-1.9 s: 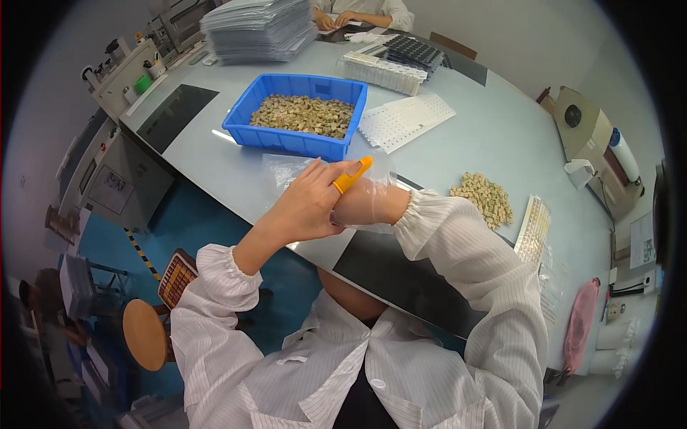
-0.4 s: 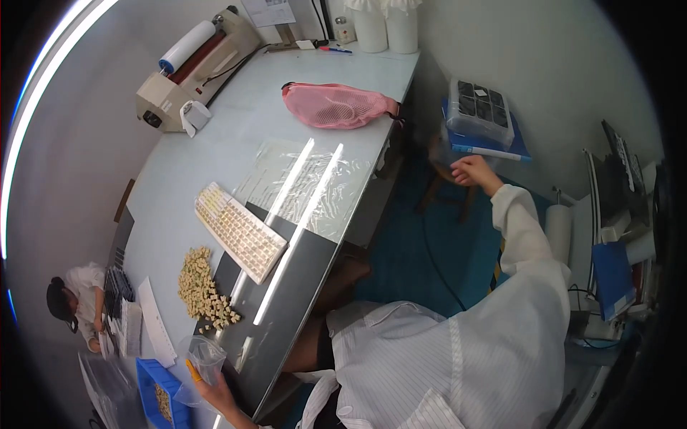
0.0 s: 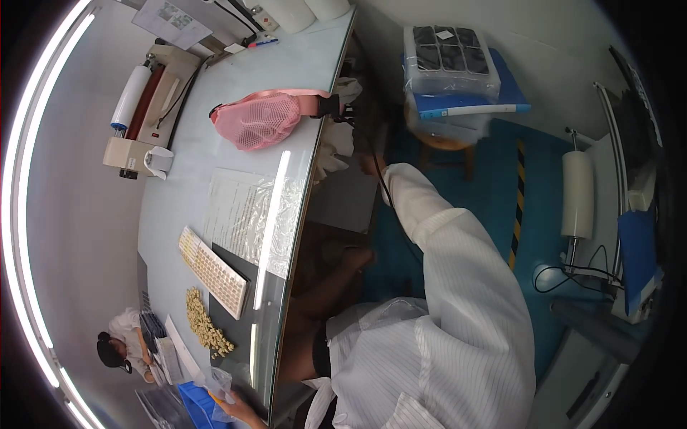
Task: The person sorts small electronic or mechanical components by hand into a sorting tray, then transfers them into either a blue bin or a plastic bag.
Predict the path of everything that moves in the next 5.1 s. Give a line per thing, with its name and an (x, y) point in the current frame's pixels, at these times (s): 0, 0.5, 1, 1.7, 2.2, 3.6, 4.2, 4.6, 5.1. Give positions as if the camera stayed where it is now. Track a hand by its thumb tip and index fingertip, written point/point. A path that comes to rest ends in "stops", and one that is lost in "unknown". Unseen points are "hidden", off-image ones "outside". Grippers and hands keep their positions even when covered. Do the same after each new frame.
blue plastic bin: (202, 405) (202, 405) (202, 405) (202, 405) (202, 405) outside (167, 389) (162, 366) (163, 367)
clear plastic bag with label: (218, 386) (217, 420) (218, 417) (222, 413) (208, 422) outside stops
wrapped white tray of components: (213, 271) (213, 271) (213, 271) (213, 271) (213, 271) (213, 271) (213, 271) (213, 271) (225, 353)
batch of small beige components: outside outside outside outside outside outside outside (168, 415) (169, 414)
left hand: (227, 392)/(210, 391) (227, 420)/(213, 424) (228, 417)/(214, 420) (241, 418)/(214, 421) (224, 421)/(197, 428) outside outside outside (249, 395)/(233, 378)
right hand: (358, 155)/(357, 160) (280, 181)/(283, 185) (306, 130)/(309, 126) (339, 153)/(337, 152) (252, 175)/(247, 182) (180, 425)/(180, 418) (166, 426)/(163, 410) (172, 411)/(167, 393) (175, 411)/(170, 396)

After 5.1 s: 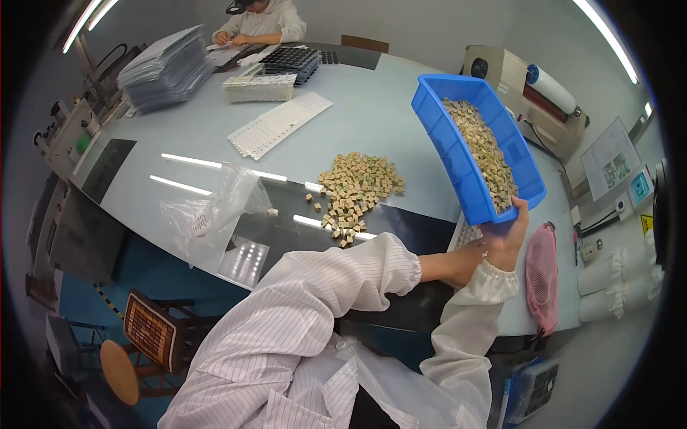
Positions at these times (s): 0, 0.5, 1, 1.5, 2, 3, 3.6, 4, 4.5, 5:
blue plastic bin: (477, 148) (469, 153) (476, 156) (482, 148) (476, 152) (465, 159) stops
clear plastic bag with label: (215, 212) (215, 212) (215, 212) (215, 212) (215, 212) (215, 212) (215, 212) (215, 212) (199, 182) (299, 153)
wrapped white tray of components: (468, 232) (465, 252) (465, 252) (456, 232) (469, 239) (340, 302) stops
loose pile of small beige components: (356, 191) (364, 189) (360, 170) (354, 172) (354, 172) (369, 173) (380, 177) (400, 183) (403, 194) (403, 194)
batch of small beige components: (482, 153) (473, 156) (478, 156) (483, 153) (478, 155) (467, 157) (468, 160) stops
left hand: (475, 280)/(488, 261) (351, 246)/(340, 188) (412, 227)/(411, 185) (471, 260)/(470, 216) (467, 226)/(450, 187) (377, 246)/(371, 188) (359, 164)/(335, 138) (414, 179)/(400, 152) (239, 176)/(211, 137) (334, 162)/(335, 125)

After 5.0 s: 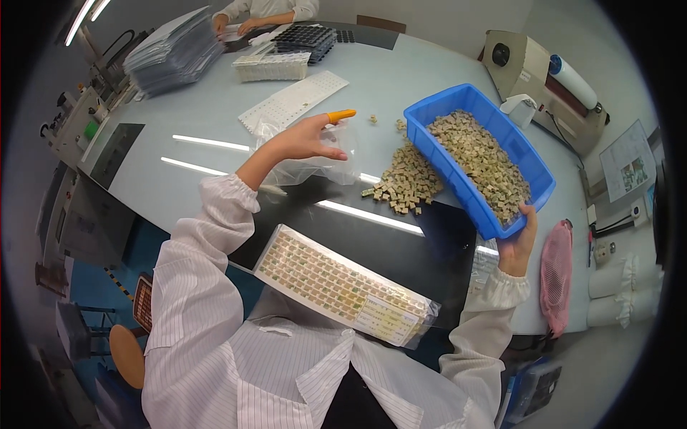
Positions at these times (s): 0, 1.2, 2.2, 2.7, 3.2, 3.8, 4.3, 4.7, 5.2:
blue plastic bin: (479, 160) (478, 153) (475, 146) (474, 147) (469, 142) (469, 136) (472, 132) (474, 128) (466, 119)
clear plastic bag with label: (305, 156) (338, 154) (374, 179) (378, 185) (379, 185) (378, 186) (384, 182) (386, 183) (382, 179)
batch of small beige components: (480, 165) (478, 157) (476, 152) (472, 156) (463, 152) (454, 149) (445, 147) (447, 146) (442, 137)
left hand: (343, 157)/(345, 116) (378, 126)/(377, 123) (393, 144)/(393, 139) (399, 141)/(401, 136) (402, 145)/(400, 141) (410, 141)/(407, 138) (412, 141)/(409, 142) (408, 144)/(405, 139) (402, 132)/(401, 125)
right hand: (522, 203)/(512, 185) (531, 191)/(524, 175) (531, 160)/(528, 156) (529, 151)/(527, 149) (522, 141)/(520, 140) (519, 125)/(517, 126) (518, 120)/(517, 121) (516, 119)/(521, 116) (507, 101)/(512, 97)

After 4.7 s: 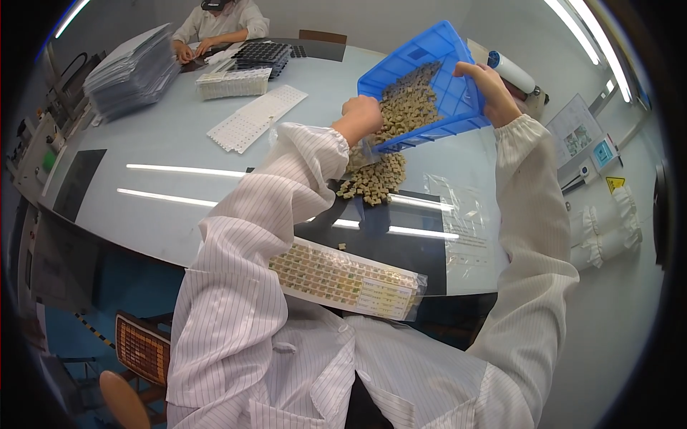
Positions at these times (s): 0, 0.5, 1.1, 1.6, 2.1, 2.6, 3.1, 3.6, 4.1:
blue plastic bin: (425, 88) (417, 81) (409, 71) (412, 72) (414, 69) (413, 66) (447, 101) (462, 99) (459, 92)
clear plastic bag with label: (359, 152) (353, 151) (344, 152) (341, 148) (344, 149) (338, 150) (335, 142) (318, 129) (312, 117)
batch of small beige components: (406, 107) (401, 100) (390, 92) (378, 108) (379, 108) (376, 104) (335, 144) (316, 142) (303, 139)
left hand: (369, 122)/(365, 120) (362, 114)/(359, 110) (352, 110)/(350, 106) (349, 111)/(344, 104) (352, 115)/(346, 109) (345, 110)/(342, 105) (346, 98)/(344, 98) (291, 79)/(287, 84) (322, 56)/(316, 54)
right hand: (456, 69)/(459, 72) (447, 57)/(449, 59) (434, 46)/(450, 44) (438, 51)/(453, 46) (440, 49)/(468, 40) (445, 44)/(459, 44) (499, 91)/(495, 95) (515, 90)/(510, 94) (516, 84)/(510, 87)

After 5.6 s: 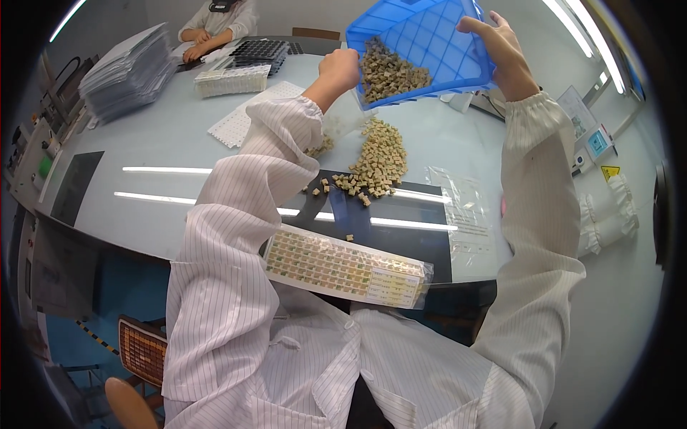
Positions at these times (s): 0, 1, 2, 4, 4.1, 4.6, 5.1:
blue plastic bin: (421, 51) (414, 41) (409, 40) (402, 37) (396, 34) (388, 28) (428, 39)
batch of small beige components: (321, 145) (325, 134) (325, 132) (336, 126) (334, 126) (333, 123) (329, 127)
left hand: (350, 69)/(354, 62) (340, 60)/(341, 59) (344, 70)/(340, 66) (335, 69)/(334, 65) (333, 67)/(332, 63) (327, 67)/(329, 65) (323, 75)/(323, 73)
right hand: (462, 25)/(492, 19) (453, 13)/(487, 3) (447, 17)/(481, 3) (438, 15)/outside (431, 14)/outside (423, 10)/outside (481, 48)/(503, 39)

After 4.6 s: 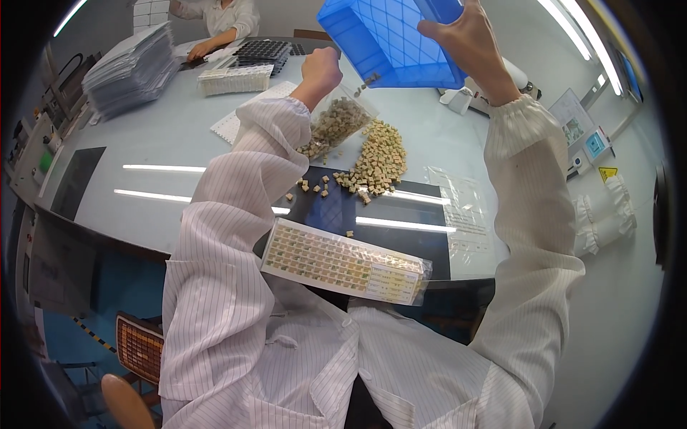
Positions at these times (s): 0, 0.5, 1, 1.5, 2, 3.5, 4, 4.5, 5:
blue plastic bin: (393, 36) (430, 46) (453, 135) (461, 145) (460, 147) (418, 123) (285, 127) (222, 191) (207, 340)
clear plastic bag with label: (338, 120) (334, 124) (328, 135) (330, 132) (287, 111) (154, 166) (205, 138) stops
wrapped white tray of components: (346, 263) (346, 263) (346, 263) (346, 263) (346, 263) (346, 263) (346, 263) (346, 263) (372, 226)
batch of small beige components: (336, 124) (332, 128) (328, 138) (333, 135) (291, 123) (155, 172) (205, 142) stops
left hand: (331, 69)/(333, 67) (326, 77)/(327, 75) (326, 106)/(322, 109) (353, 100)/(335, 102) (265, 65)/(246, 80) (167, 102)/(155, 109) (257, 194)/(275, 165) (175, 288)/(184, 252) (209, 380)/(203, 362)
right hand: (427, 21)/outside (481, 56)/(503, 47) (493, 163)/(487, 158) (490, 175)/(486, 170) (490, 177)/(484, 171) (480, 153)/(463, 147) (382, 132)/(360, 136) (299, 181)/(288, 163) (393, 263)/(380, 224)

